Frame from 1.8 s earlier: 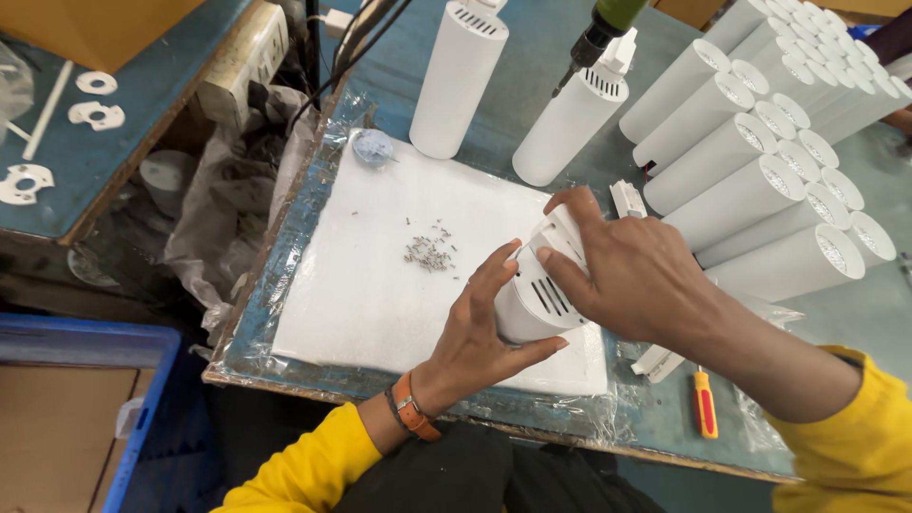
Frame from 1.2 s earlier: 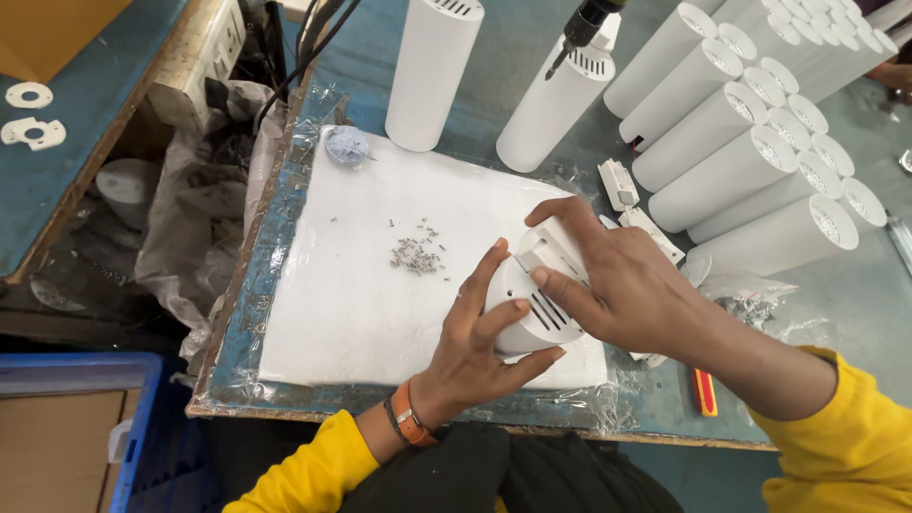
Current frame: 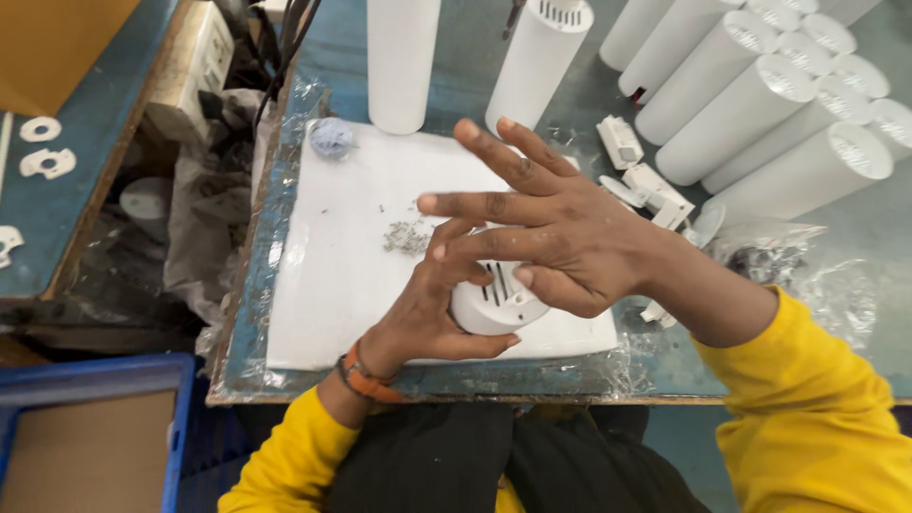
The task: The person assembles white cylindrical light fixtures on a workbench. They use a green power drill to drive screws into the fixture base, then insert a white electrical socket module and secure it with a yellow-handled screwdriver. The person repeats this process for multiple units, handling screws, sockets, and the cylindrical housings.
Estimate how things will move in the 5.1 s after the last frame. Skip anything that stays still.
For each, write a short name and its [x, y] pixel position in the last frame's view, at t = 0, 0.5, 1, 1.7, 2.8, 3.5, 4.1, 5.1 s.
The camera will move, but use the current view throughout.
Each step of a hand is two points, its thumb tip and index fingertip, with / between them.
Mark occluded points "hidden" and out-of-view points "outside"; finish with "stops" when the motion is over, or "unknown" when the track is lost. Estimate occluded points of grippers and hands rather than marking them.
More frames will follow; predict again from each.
white cylindrical light housing: [492, 306] [482, 307] [487, 305] [492, 310] [492, 310] [486, 328] [483, 324] [492, 324]
white vented cap with track adapter: [506, 278] [505, 284] [508, 251] [505, 251] [510, 272] stops
green power drill: [513, 14] [513, 14] [513, 14] [513, 14] hidden [811, 121] [809, 102] [562, 82]
left hand: [513, 340]/[504, 255] [528, 326]/[485, 299] [528, 338]/[484, 310] [376, 232]/[366, 210] [351, 204]/[343, 202] [517, 297]/[478, 287] [501, 283]/[474, 268] [521, 310]/[466, 242]
right hand: [521, 261]/[447, 250] [505, 293]/[491, 285] [492, 198]/[468, 186] [549, 152]/[491, 183] unknown

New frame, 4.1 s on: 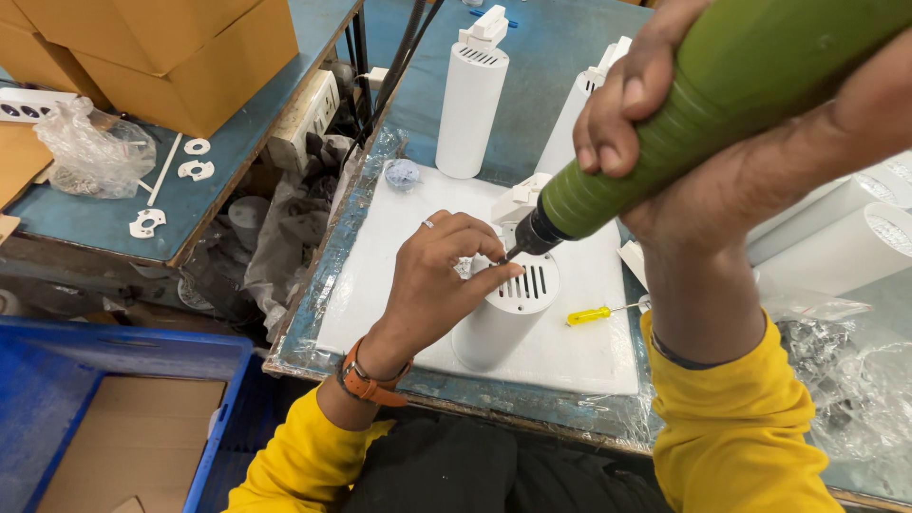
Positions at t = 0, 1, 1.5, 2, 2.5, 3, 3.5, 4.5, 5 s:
white cylindrical light housing: [499, 316] [505, 313] [504, 309] [498, 306] stops
green power drill: [684, 114] [549, 104] [579, 113] [691, 140] [717, 171] [710, 211] [694, 188] [649, 161] [673, 168]
left hand: [516, 276]/[495, 260] [529, 302]/[493, 248] [490, 275]/[480, 239] [439, 266]/[433, 262] [458, 255]/[452, 249] [543, 331]/[516, 311] [544, 327]/[523, 301] [539, 325]/[520, 304] [510, 314]/[503, 270]
right hand: outside/[667, 120] [661, 61]/[535, 77] [736, 58]/[598, 68] [809, 42]/[707, 81] [901, 108]/[763, 121] [897, 173]/[767, 184] outside/[734, 168] [863, 179]/[644, 187] [871, 123]/[684, 154]

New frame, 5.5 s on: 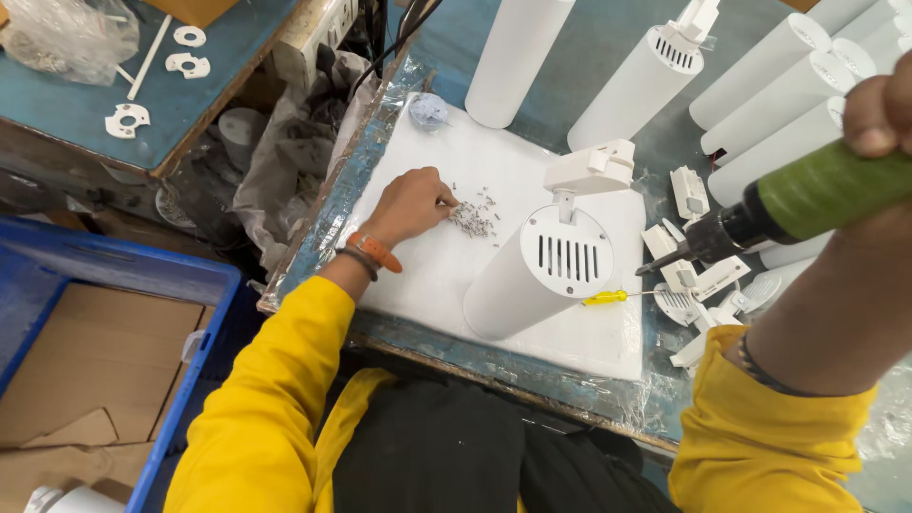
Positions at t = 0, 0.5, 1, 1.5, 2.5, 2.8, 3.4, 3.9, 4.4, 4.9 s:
white cylindrical light housing: [530, 282] [530, 282] [547, 303] [555, 292] [581, 272] [590, 274] [597, 285] [601, 300] [599, 314] [593, 312]
green power drill: [812, 195] [898, 152] outside [905, 91] [852, 67] [860, 74] [867, 83] [867, 97] [866, 103] [861, 104]
left hand: [451, 208]/[449, 205] [572, 238]/[565, 221] [618, 270]/[594, 250] [619, 289]/[594, 228] [611, 285]/[600, 216] [612, 285]/[600, 219] [615, 286]/[599, 228] [612, 289]/[595, 230] stops
right hand: outside/[849, 125] outside outside outside/[873, 68] outside/[778, 77] outside/[792, 70] outside/[837, 49] outside/[821, 78] outside/[824, 68] outside/[829, 58]

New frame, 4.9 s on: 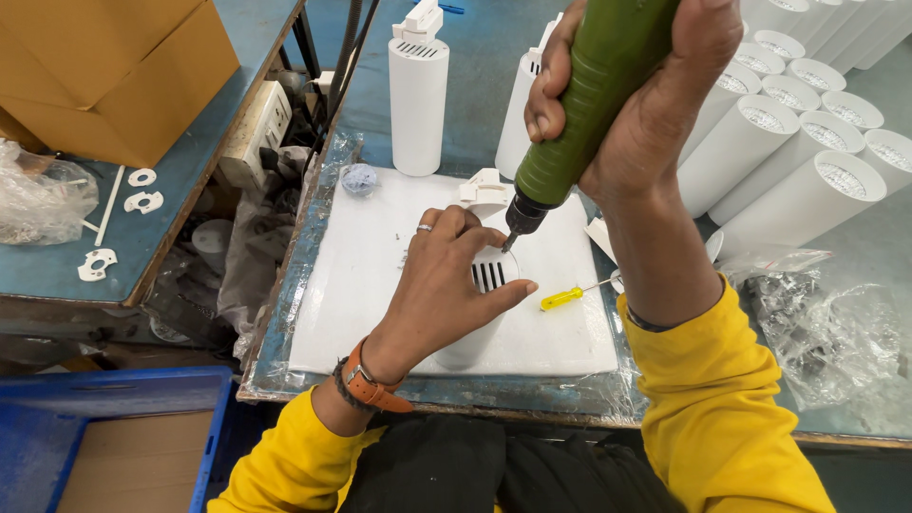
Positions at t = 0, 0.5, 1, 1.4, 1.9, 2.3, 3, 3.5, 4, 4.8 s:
white cylindrical light housing: [472, 311] [475, 301] [482, 299] [492, 295] [444, 299] outside [175, 451] [201, 372] stops
white vented cap with track adapter: [484, 244] [478, 247] [494, 252] [504, 254] [430, 261] outside [150, 456] [170, 380] stops
green power drill: [587, 100] [652, 81] [607, 51] stops
white cylindrical light fixture with cap: [418, 103] [418, 103] [418, 103] [418, 103] [418, 103] [418, 103] [418, 103] [418, 103] [436, 38] [500, 257]
left hand: [526, 290]/[497, 244] [515, 329]/[468, 255] [520, 337]/[464, 238] [526, 338]/[481, 244] [469, 330]/[409, 238] outside [237, 425]/[192, 484] [204, 402]/[170, 407] [212, 338]/[200, 327] [529, 313]/[483, 208]
right hand: [724, 30]/[581, 69] [786, 17]/[659, 44] [584, 165]/[601, 109] [557, 249]/[538, 235] [520, 304]/[528, 279] [490, 351]/[490, 317] [443, 372]/[444, 333] [447, 289]/[445, 244] outside [480, 260]/[494, 229]

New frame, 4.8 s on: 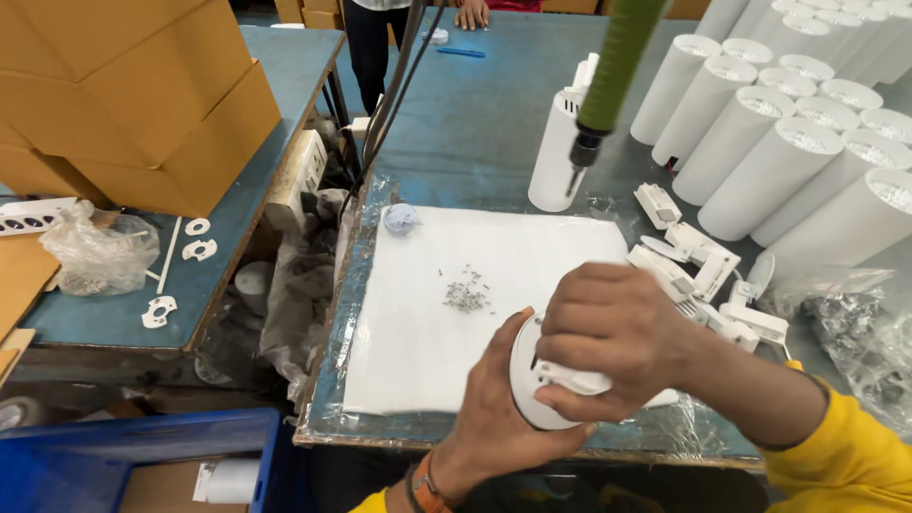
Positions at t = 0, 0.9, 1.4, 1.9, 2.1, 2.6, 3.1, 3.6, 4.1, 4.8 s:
green power drill: [613, 71] [613, 71] [638, 81] [669, 93] [645, 138] [578, 157] [564, 163] [569, 157] [681, 152] [651, 161]
white cylindrical light fixture with cap: [553, 373] [532, 375] [540, 342] [542, 354] [542, 354] [541, 357] [541, 357] [540, 354] [525, 350] [530, 354]
left hand: [586, 426]/[526, 306] [581, 408]/[533, 330] [582, 375]/[535, 302] [547, 339]/[543, 291] [551, 339]/[538, 286] [552, 341]/[534, 291] [554, 341]/[536, 294] [549, 336]/[537, 294] [500, 296]/[508, 288] [505, 293]/[507, 285]
right hand: [532, 384]/[546, 348] [595, 223]/[541, 260] unknown

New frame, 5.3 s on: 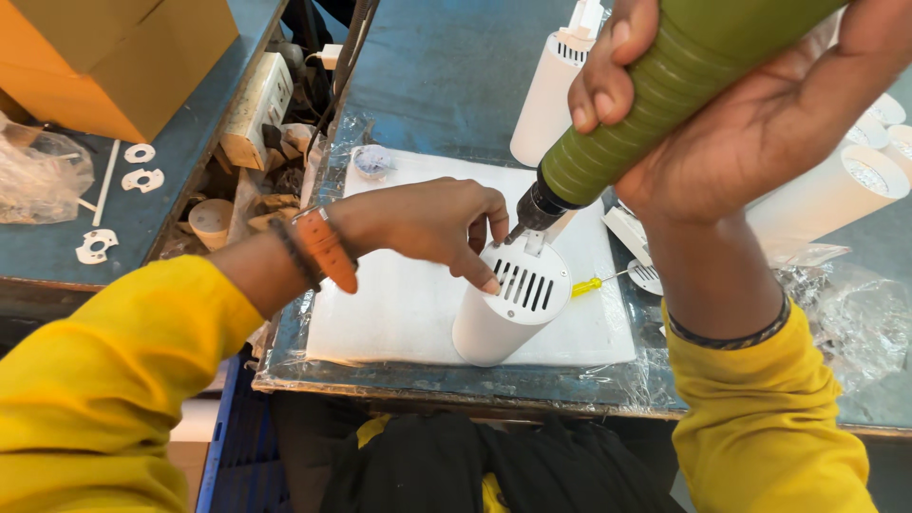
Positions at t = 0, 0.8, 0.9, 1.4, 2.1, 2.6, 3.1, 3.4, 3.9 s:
green power drill: [656, 93] [632, 94] [629, 95] [613, 92] [723, 90] [755, 100] [746, 120] stops
left hand: [485, 291]/[490, 245] [489, 296]/[489, 256] [490, 297]/[489, 258] [495, 285]/[485, 262] [482, 240]/[479, 230] [445, 214]/[449, 203] [558, 313]/[541, 248] [550, 309]/[549, 250] [550, 309]/[549, 260]
right hand: [905, 36]/[669, 63] [855, 56]/[631, 82] [847, 72]/[630, 88] [805, 42]/[614, 63] outside/[787, 21] outside/[778, 65] outside/[750, 100] outside/[736, 107] outside/[719, 112]

